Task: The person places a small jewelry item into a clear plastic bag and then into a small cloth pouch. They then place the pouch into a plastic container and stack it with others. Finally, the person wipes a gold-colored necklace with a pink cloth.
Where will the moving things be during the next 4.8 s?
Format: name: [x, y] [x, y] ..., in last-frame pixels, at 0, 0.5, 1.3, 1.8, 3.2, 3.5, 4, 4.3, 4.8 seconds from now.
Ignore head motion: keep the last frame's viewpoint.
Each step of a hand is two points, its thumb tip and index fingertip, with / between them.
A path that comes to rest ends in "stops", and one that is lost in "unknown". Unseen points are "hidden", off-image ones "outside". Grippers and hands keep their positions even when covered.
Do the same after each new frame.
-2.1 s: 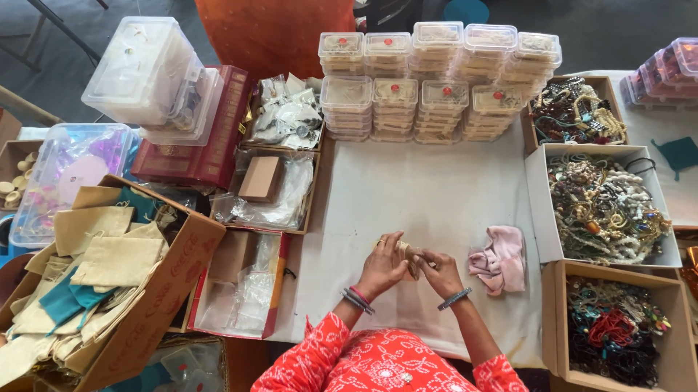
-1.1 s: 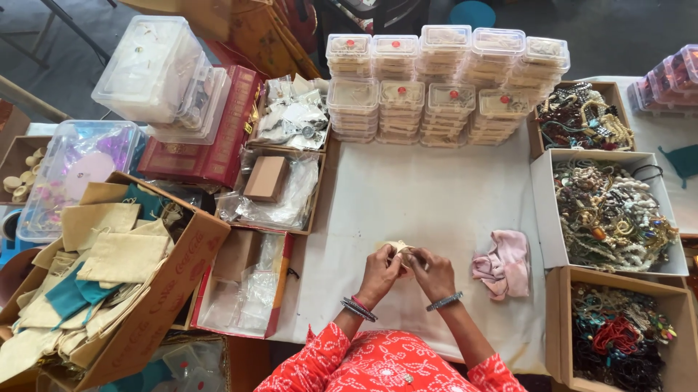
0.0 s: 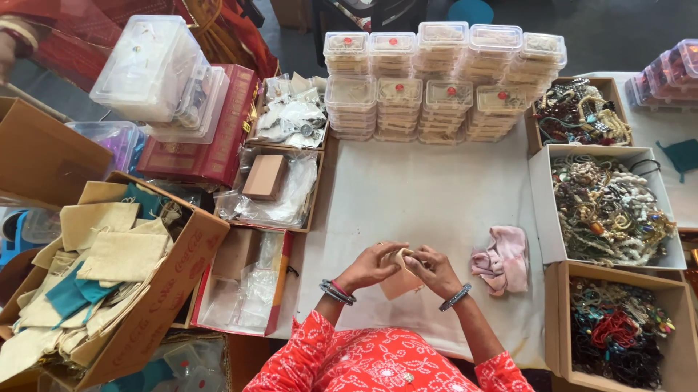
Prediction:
left hand: [398, 267]/[405, 244] [398, 259]/[391, 258] [393, 264]/[392, 260] [382, 266]/[386, 263] [386, 247]/[385, 243] [397, 263]/[399, 260] [397, 265]/[398, 265] [398, 266]/[398, 263] [392, 265]/[392, 257]
right hand: [409, 260]/[406, 256] [410, 263]/[408, 258] [422, 264]/[421, 262] [428, 270]/[427, 266] [414, 266]/[414, 247] [412, 261]/[417, 244] [411, 259]/[415, 248] [413, 255]/[416, 249] [421, 254]/[421, 249]

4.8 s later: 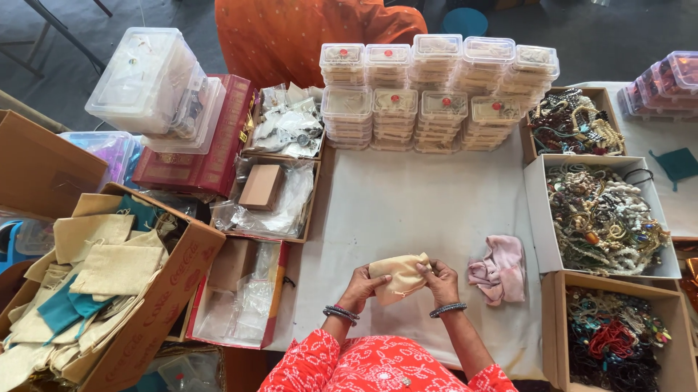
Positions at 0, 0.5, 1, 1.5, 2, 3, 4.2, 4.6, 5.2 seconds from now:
beige drawstring pouch: [398, 277] [440, 221] [474, 205] [476, 199] [473, 206] [473, 206] [473, 206] [473, 206] hidden
left hand: [390, 275]/[389, 267] [363, 273]/[364, 277] [356, 275]/[361, 281] [356, 277]/[360, 283] [357, 285]/[361, 290] [246, 304]/[255, 306] [64, 319]/[22, 322] unknown
right hand: [419, 265]/[419, 260] [461, 221]/[463, 220] [494, 208]/[507, 204] [452, 218]/[465, 196] [444, 241]/[453, 220] [450, 253]/[458, 245] [447, 263]/[457, 248] [451, 258]/[461, 245] [454, 240]/[461, 229]

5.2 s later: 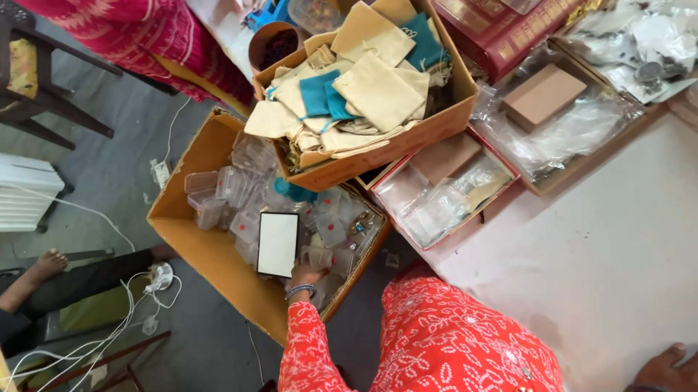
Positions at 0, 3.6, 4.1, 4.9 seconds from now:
flat white box with black rim: [277, 244] [254, 240] [260, 245] [297, 221]
left hand: [330, 268]/[306, 252] [293, 248]/[293, 246] [289, 242]/[272, 259] [376, 272]/[378, 245]

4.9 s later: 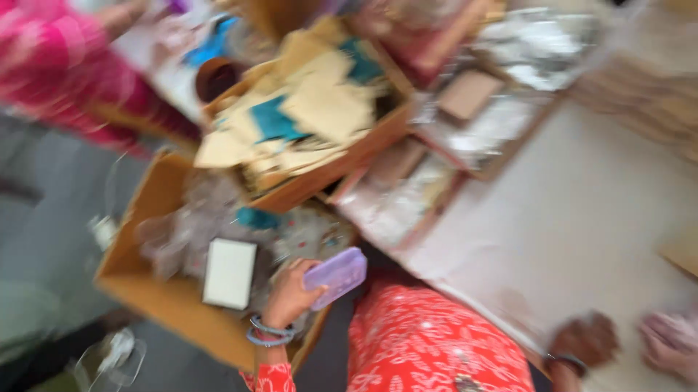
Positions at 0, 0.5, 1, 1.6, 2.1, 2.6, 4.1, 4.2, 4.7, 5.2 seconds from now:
pink cloth: [671, 340] [671, 340] [627, 294] [559, 194] [548, 192] [541, 214] [530, 241] [514, 217] [497, 211] [515, 220]
clear lilac-tinted hinged plastic container: [335, 277] [510, 213] [486, 222] [484, 220] [482, 216] [492, 219] [483, 219] [476, 227] [478, 225] [479, 222]
left hand: [325, 289]/[318, 264] [480, 232]/[502, 220] [473, 248]/[457, 197] [473, 240]/[472, 191] [474, 236]/[472, 190] [483, 241]/[476, 198] [472, 228]/[475, 207] [475, 232]/[480, 212] [475, 232]/[470, 212] [472, 231]/[473, 214]
right hand: [578, 324]/[597, 320] [545, 306]/[555, 292] [585, 294]/[594, 276] [518, 220]/[528, 201] [505, 216]/[515, 195] [534, 224]/[537, 214] [535, 244]/[539, 242] [509, 245]/[513, 235] [478, 230]/[485, 212] [512, 236]/[519, 220]

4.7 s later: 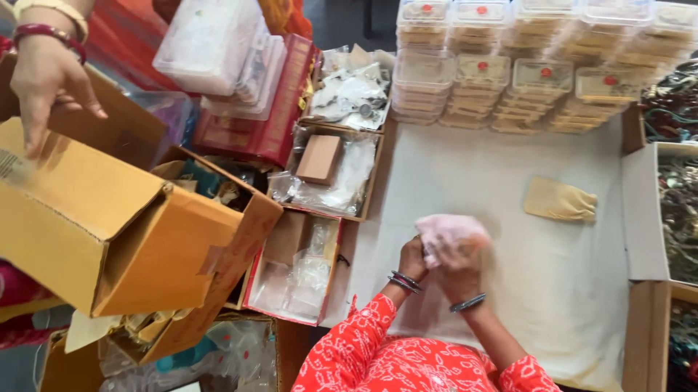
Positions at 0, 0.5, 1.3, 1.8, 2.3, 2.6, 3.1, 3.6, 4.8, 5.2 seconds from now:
pink cloth: [449, 235] [479, 229] [453, 247] [468, 227] [454, 279] [467, 255] [549, 280] [563, 291] stops
clear lilac-tinted hinged plastic container: [447, 241] [448, 238] [443, 240] [441, 241] [437, 228] [456, 232] [462, 235] [466, 233] [442, 252] [438, 250]
left hand: [444, 252]/[433, 233] [442, 251]/[438, 234] [412, 240]/[431, 240] [427, 244]/[423, 229] [416, 234]/[418, 233] [436, 245]/[435, 243] [429, 258]/[433, 263] [425, 250]/[428, 249] [455, 266]/[418, 230] [456, 269]/[417, 234]
right hand: [444, 251]/[445, 232] [485, 242]/[486, 224] [429, 272]/[429, 247] [462, 237]/[474, 221] [454, 280]/[463, 269] [462, 258]/[467, 249] [529, 291]/[559, 270] [446, 259]/[478, 233] [462, 259]/[472, 248] [454, 250]/[458, 243]

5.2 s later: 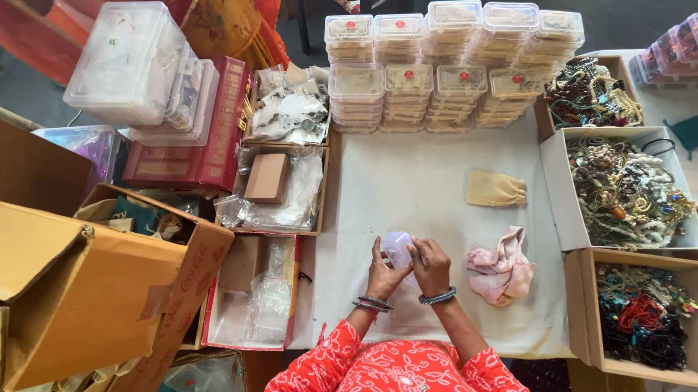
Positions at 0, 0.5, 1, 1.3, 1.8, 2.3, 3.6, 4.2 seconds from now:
pink cloth: [499, 268] [499, 268] [499, 268] [499, 268] [496, 266] [400, 220] hidden [409, 286]
clear lilac-tinted hinged plastic container: [397, 249] [406, 243] [416, 252] [408, 254] [399, 247] [424, 243] [420, 227] [417, 232]
left hand: [415, 264]/[374, 236] [397, 264]/[370, 230] [372, 238]/[395, 239] [389, 238]/[396, 237] [371, 229]/[383, 234] [393, 226]/[406, 214] [412, 235]/[412, 217] [411, 242]/[414, 227]
right hand: [409, 246]/[412, 238] [452, 235]/[460, 229] [444, 240]/[437, 244] [457, 245]/[475, 226] [496, 263]/[503, 252] [395, 248]/[391, 224] [407, 252]/[406, 240] [407, 265]/[404, 256]

